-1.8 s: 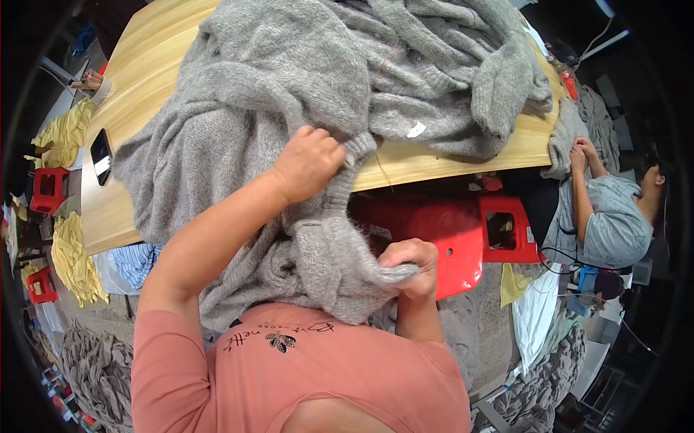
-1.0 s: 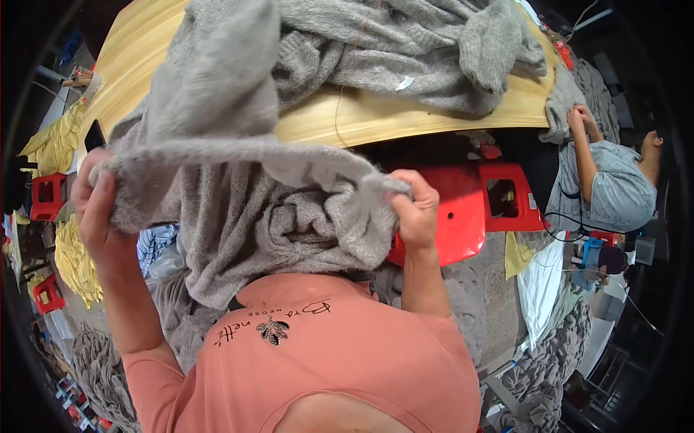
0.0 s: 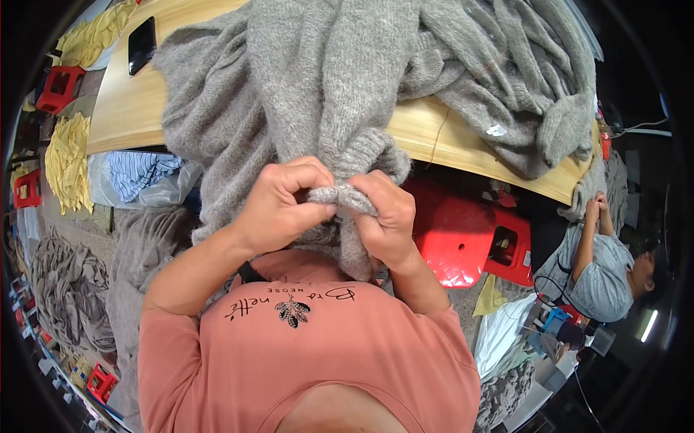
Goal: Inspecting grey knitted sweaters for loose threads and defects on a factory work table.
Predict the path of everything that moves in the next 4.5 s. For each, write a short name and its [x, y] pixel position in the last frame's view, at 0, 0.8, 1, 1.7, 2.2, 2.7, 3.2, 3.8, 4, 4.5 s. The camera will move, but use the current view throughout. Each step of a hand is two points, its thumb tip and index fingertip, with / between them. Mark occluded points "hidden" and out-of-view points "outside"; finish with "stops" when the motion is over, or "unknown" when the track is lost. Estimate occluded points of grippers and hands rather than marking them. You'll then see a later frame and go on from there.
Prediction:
grey knitted sweater: [298, 108] [296, 110] [295, 109] [296, 114] [300, 117] [307, 105] [327, 110] [319, 111] [318, 115] [339, 114]
left hand: [332, 209]/[333, 200] [344, 199]/[344, 204] [338, 204]/[340, 197] [316, 199]/[327, 182] [312, 191]/[330, 178] [356, 159]/[370, 150] [368, 182]/[361, 180] [362, 180]/[364, 181] [363, 174]/[364, 175] [354, 137]/[352, 147]
right hand: [352, 207]/[348, 180] [355, 216]/[350, 217] [357, 208]/[352, 205] [354, 199]/[349, 181] [354, 198]/[347, 180] [443, 199]/[437, 179] [385, 182]/[383, 180] [375, 180]/[375, 180] [362, 187]/[363, 185] [382, 221]/[380, 211]

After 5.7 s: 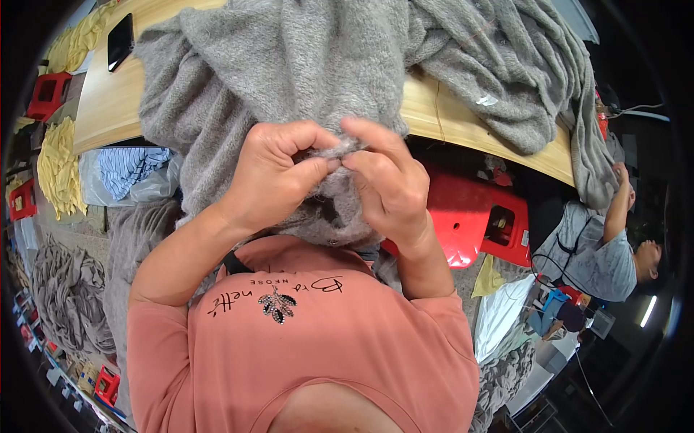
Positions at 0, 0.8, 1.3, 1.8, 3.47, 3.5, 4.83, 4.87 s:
grey knitted sweater: [293, 92] [285, 96] [289, 101] [293, 101] [305, 78] [304, 78] [314, 86] [312, 87]
left hand: [329, 163]/[341, 153] [317, 160]/[328, 157] [320, 150]/[331, 148] [319, 149]/[335, 139] [370, 125]/[358, 137] [367, 124]/[356, 135] [321, 106]/[323, 108] [324, 112]/[325, 115]
right hand: [355, 161]/[352, 154] [344, 173]/[343, 159] [355, 163]/[348, 148] [355, 153]/[347, 134] [360, 185]/[388, 183] [363, 184]/[392, 181] [414, 189]/[417, 179] [422, 191]/[424, 179]

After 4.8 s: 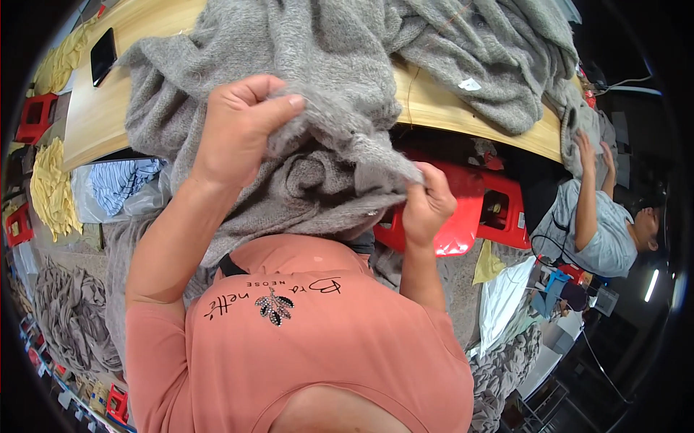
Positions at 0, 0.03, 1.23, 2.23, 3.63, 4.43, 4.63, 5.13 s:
grey knitted sweater: [293, 81] [291, 82] [272, 91] [274, 97] [273, 107] [271, 95] [271, 94] [277, 83]
left hand: [300, 98]/[302, 100] [303, 103]/[304, 106] [315, 153]/[318, 146] [305, 150]/[306, 143] [306, 189]/[312, 180] [291, 162]/[303, 152] [303, 174]/[314, 166] [326, 134]/[319, 129]
right hand: [402, 176]/[404, 165] [410, 176]/[411, 165] [338, 160]/[330, 148] [343, 160]/[329, 142] [327, 191]/[329, 177] [330, 191]/[326, 172] [349, 167]/[344, 147] [407, 144]/[404, 133]

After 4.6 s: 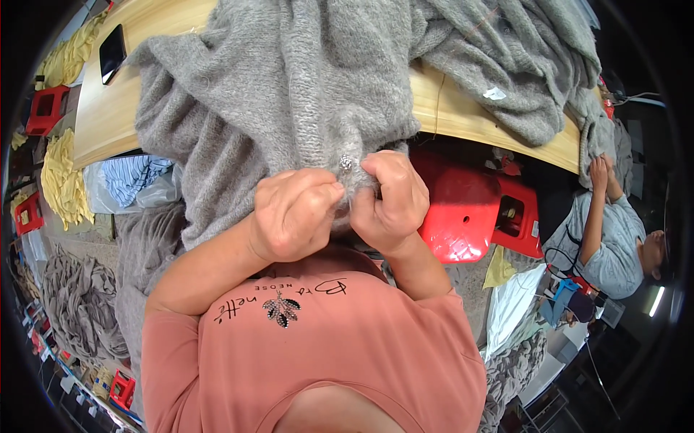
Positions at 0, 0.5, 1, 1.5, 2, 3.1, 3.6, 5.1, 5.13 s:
grey knitted sweater: [287, 103] [293, 88] [300, 90] [294, 94] [300, 82] [291, 110] [290, 108] [281, 118] [280, 118]
left hand: [321, 189]/[333, 184] [345, 145]/[338, 141] [338, 153]/[345, 147] [360, 158]/[354, 164] [352, 109]/[347, 117] [355, 184]/[357, 188] [345, 182]/[352, 173] [321, 169]/[329, 165] [318, 167]/[326, 162]
right hand: [369, 182]/[365, 164] [428, 156]/[425, 144] [375, 165]/[378, 150] [368, 150]/[370, 149] [340, 200]/[357, 200] [363, 194]/[361, 192] [367, 180]/[369, 179] [355, 160]/[345, 151] [354, 157]/[343, 148]

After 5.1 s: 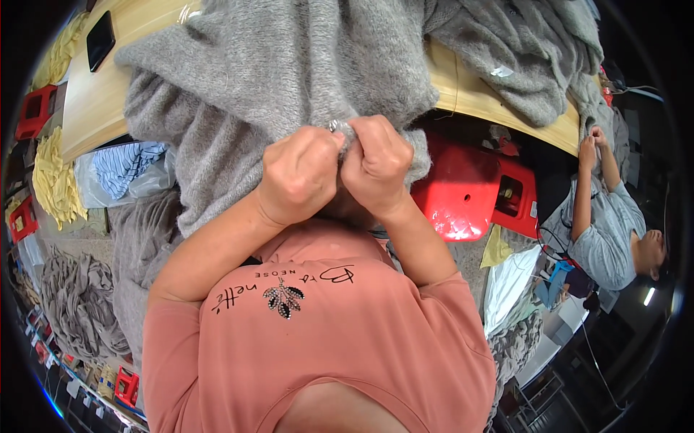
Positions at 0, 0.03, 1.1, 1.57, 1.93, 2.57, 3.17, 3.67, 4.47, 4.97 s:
grey knitted sweater: [282, 92] [281, 92] [306, 85] [304, 83] [83, 311] outside [129, 372] hidden hidden hidden
grey knitted sweater: hidden hidden hidden hidden hidden outside outside outside [326, 20] [284, 55]
left hand: [327, 144]/[337, 139] [324, 141]/[334, 136] [270, 172]/[286, 161] [403, 205]/[430, 157] [130, 416]/[100, 402] outside unknown
right hand: [363, 135]/[352, 125] [362, 132]/[351, 122] [367, 148]/[371, 129] [410, 218]/[424, 195] [324, 171]/[324, 160] [303, 163]/[304, 155] [328, 180]/[326, 175] [322, 176]/[323, 171] [335, 168]/[334, 130] [438, 163]/[439, 163]

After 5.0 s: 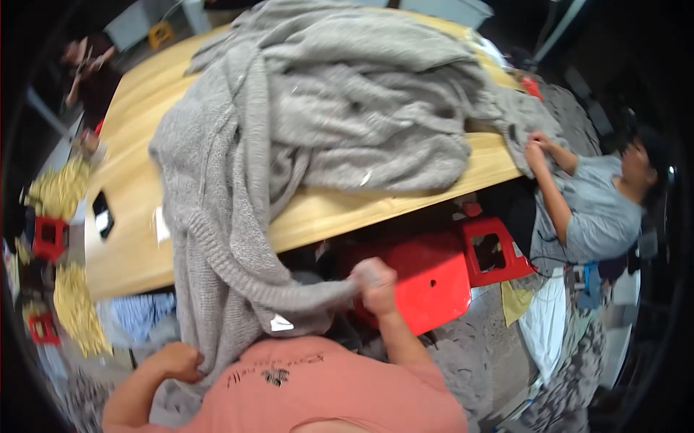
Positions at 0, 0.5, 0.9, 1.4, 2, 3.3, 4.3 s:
grey knitted sweater: [222, 233] [247, 252] [221, 228] [227, 229] [234, 245] [191, 269] [161, 389]
left hand: [199, 371]/[190, 361] [233, 269]/[238, 257] [280, 318]/[275, 312] [228, 283]/[228, 270] [240, 289]/[238, 285] [244, 346]/[237, 336] unknown
right hand: [356, 276]/[356, 276] [403, 264]/[402, 261] [302, 314]/[290, 298] [341, 268]/[338, 265] [281, 288]/[273, 276] [245, 344]/[237, 319] [433, 238]/[404, 222]

